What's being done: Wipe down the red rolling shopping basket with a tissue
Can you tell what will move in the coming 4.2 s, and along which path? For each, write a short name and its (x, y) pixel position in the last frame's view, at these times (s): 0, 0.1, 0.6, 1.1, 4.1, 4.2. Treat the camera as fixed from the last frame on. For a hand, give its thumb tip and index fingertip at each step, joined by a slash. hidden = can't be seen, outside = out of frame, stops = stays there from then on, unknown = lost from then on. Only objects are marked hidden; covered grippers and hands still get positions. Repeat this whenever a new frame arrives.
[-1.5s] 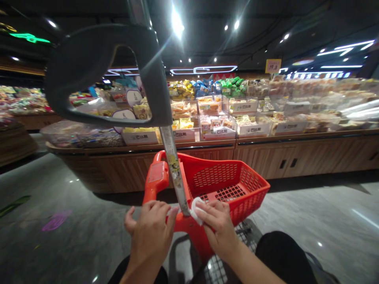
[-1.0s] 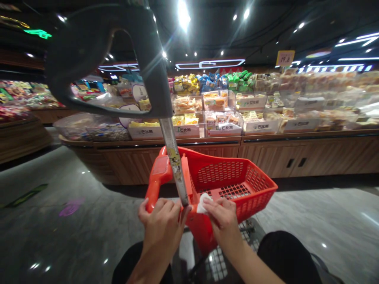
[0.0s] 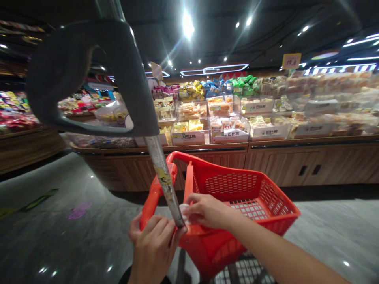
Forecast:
white tissue: (184, 210) (184, 210) (184, 204) (182, 209) (189, 170) (191, 167)
right hand: (189, 221)/(185, 219) (189, 213)/(188, 214) (190, 211)/(188, 213) (194, 207)/(183, 212) (191, 172)/(188, 174) (192, 171)/(188, 173)

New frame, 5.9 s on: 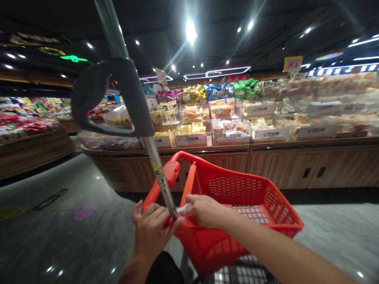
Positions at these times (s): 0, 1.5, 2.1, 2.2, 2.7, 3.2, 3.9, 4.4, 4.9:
white tissue: (183, 210) hidden hidden hidden (231, 262) (230, 272) (231, 277) (234, 273) (232, 273)
right hand: (188, 213)/(182, 215) (233, 218)/(237, 223) (230, 215)/(234, 219) (230, 222)/(234, 226) (240, 267)/(245, 265) (242, 262)/(241, 272) (238, 280)/(236, 283) (235, 272)/(233, 263) outside/(232, 245)

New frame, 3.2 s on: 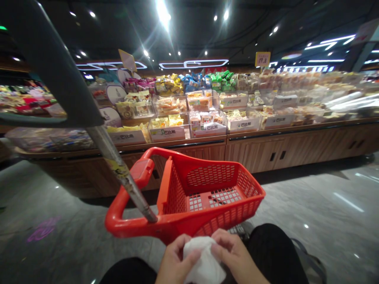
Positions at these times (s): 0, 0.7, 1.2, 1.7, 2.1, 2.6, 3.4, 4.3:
white tissue: (203, 259) (203, 263) (206, 259) (204, 259) (210, 265) (192, 235) (179, 215) (168, 216)
left hand: (200, 251)/(192, 253) (215, 277)/(212, 254) (203, 261)/(200, 246) unknown
right hand: (213, 247)/(213, 256) (208, 265)/(207, 268) (207, 258)/(206, 249) (211, 277)/(205, 233) (216, 275)/(213, 272) (196, 263)/(188, 252) (187, 217)/(177, 210) (173, 219)/(165, 219)

